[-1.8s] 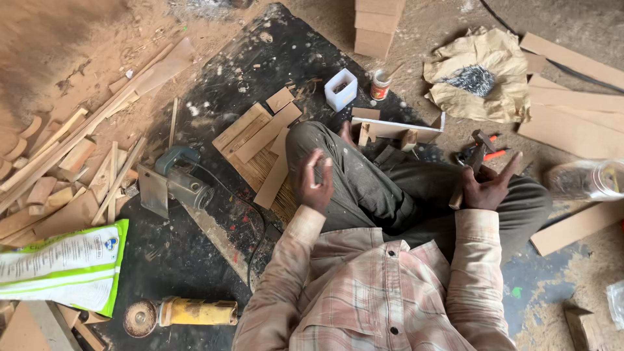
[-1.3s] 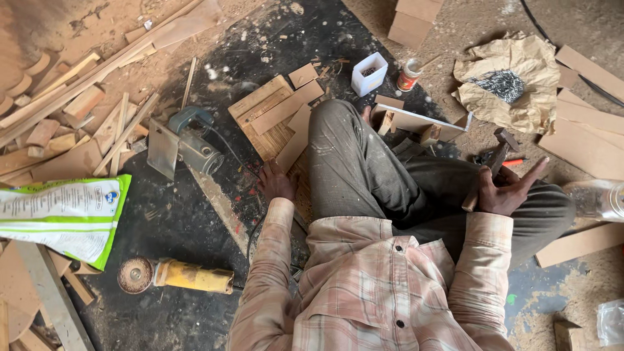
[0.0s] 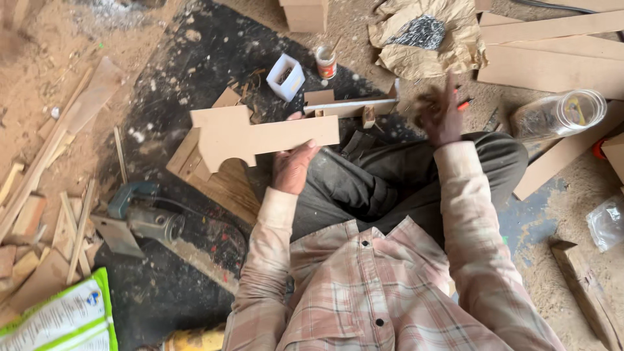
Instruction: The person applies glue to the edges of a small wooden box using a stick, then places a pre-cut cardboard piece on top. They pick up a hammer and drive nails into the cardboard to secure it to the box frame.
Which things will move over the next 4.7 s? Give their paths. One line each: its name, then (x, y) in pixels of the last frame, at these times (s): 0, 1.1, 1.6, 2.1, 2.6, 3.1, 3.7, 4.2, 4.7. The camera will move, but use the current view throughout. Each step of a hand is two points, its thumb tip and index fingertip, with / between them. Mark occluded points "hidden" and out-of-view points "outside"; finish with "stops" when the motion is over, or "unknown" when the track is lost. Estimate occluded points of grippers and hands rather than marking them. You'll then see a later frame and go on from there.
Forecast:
hammer with wooden handle: (429, 107) (439, 100) stops
truck-shaped cardboard cutout: (258, 137) (329, 94) (339, 99) stops
small wooden box frame: (353, 105) (353, 105) (353, 105) (353, 105) (353, 105) (370, 113) stops
left hand: (314, 141)/(300, 114) (356, 115)/(367, 95) (363, 119)/(373, 100) (362, 121)/(370, 104) (363, 121)/(372, 104) (362, 119)/(371, 98) (332, 125)/(339, 99) (334, 122)/(348, 96) (346, 119)/(362, 108)
right hand: (420, 100)/(453, 64) (397, 113)/(440, 70) (401, 110)/(436, 83) (395, 114)/(430, 80) (393, 115)/(427, 74) (388, 115)/(406, 63) (392, 116)/(405, 66) (390, 118)/(404, 68) (387, 113)/(418, 73)

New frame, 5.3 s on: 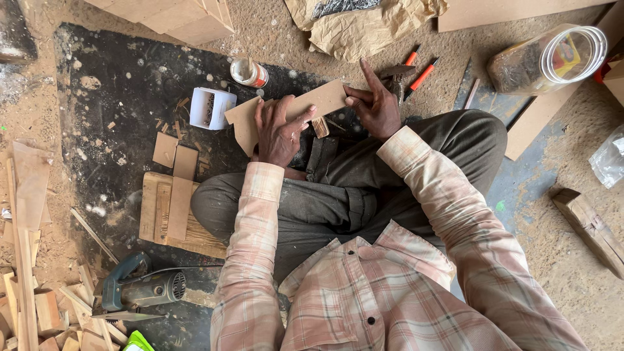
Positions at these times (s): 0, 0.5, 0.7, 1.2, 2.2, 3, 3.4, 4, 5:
truck-shaped cardboard cutout: (284, 111) (283, 110) (284, 109) (285, 109) (288, 110) (288, 109) (287, 109) (308, 113) (271, 124)
left hand: (302, 123)/(316, 109) (302, 122)/(316, 107) (300, 122)/(315, 107) (303, 119)/(318, 105) (310, 117)/(323, 104) (309, 118)/(322, 103) (309, 119)/(322, 106) (320, 16)/(321, 6) outside
right hand: (347, 101)/(367, 58) (349, 112)/(368, 72) (349, 107)/(373, 67) (350, 102)/(380, 61) (354, 100)/(378, 70) (351, 99)/(376, 70) (350, 99)/(372, 66) (349, 111)/(371, 81) (350, 109)/(369, 80)

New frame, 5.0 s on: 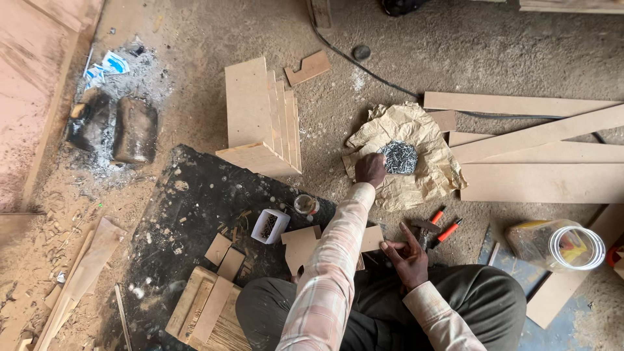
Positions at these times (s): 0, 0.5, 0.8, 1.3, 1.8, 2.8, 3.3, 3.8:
truck-shaped cardboard cutout: (312, 244) (309, 243) (317, 238) (321, 239) stops
left hand: (384, 156)/(385, 154) (388, 166)/(393, 162) (359, 205)/(360, 199) (351, 244)/(352, 242) (349, 248)/(358, 230) (363, 236)/(364, 233) stops
right hand: (383, 245)/(401, 223) (381, 243)/(399, 220) (379, 237)/(399, 214) stops

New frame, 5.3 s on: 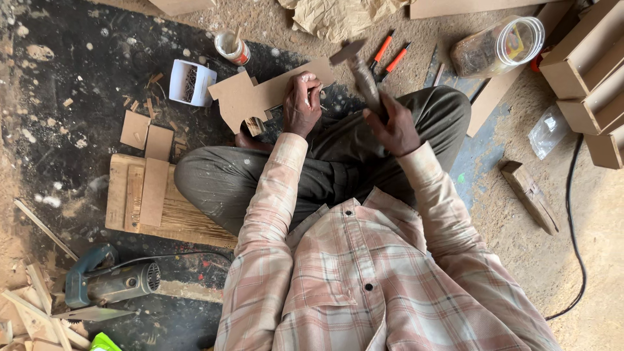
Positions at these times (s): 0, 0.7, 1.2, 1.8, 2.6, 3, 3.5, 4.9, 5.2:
hammer with wooden handle: (363, 78) (351, 90) (349, 91) (352, 90) (353, 88) (355, 93) (356, 90) stops
right hand: (368, 116)/(383, 83) (363, 122)/(372, 92) (364, 122)/(371, 92) (365, 121)/(372, 92) stops

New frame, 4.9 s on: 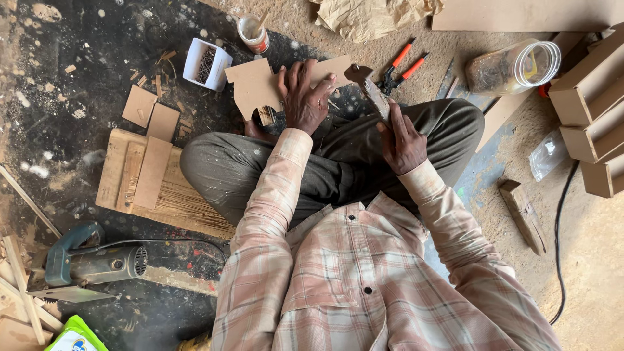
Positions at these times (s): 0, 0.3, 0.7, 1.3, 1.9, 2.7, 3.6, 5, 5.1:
hammer with wooden handle: (373, 94) (375, 93) (362, 97) (387, 88) (400, 90) (393, 99) (392, 95) (394, 81) (394, 81)
truck-shaped cardboard cutout: (284, 83) (284, 83) (284, 83) (290, 82) (308, 76) (308, 76) (308, 76) (286, 78) (286, 78)
left hand: (327, 88)/(332, 78) (328, 89)/(333, 79) (326, 88)/(333, 77) (287, 89)/(285, 66) (315, 9)/outside outside outside (291, 92)/(285, 80) (291, 92)/(285, 80)
right hand: (380, 126)/(392, 98) (382, 124)/(392, 98) (378, 126)/(386, 99) (387, 120)/(402, 99) (391, 119)/(407, 99) (386, 127)/(407, 103) (386, 121)/(407, 98) (387, 113)/(402, 92) (387, 113)/(400, 95)

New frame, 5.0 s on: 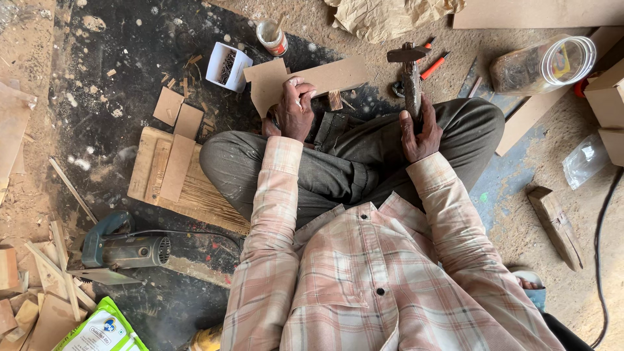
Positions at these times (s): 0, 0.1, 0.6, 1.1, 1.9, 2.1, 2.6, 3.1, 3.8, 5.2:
hammer with wooden handle: (411, 81) (412, 81) (410, 83) (407, 83) (345, 98) (345, 97) (348, 95) (344, 99) (347, 98) (355, 101)
left hand: (308, 93)/(302, 81) (308, 93)/(303, 81) (310, 92)/(303, 82) (311, 93)/(305, 82) (315, 93)/(309, 82) (316, 93)/(309, 83) (318, 94)/(310, 84) (317, 93)/(310, 83) (314, 95)/(312, 86) (320, 94)/(320, 67)
right hand: (404, 114)/(421, 93) (404, 114)/(418, 95) (404, 114)/(418, 95) (403, 114)/(416, 94) (363, 124)/(367, 97) (361, 125)/(366, 97) (363, 125)/(370, 98) (362, 128)/(368, 102) (364, 128)/(370, 102) (368, 131)/(374, 107)

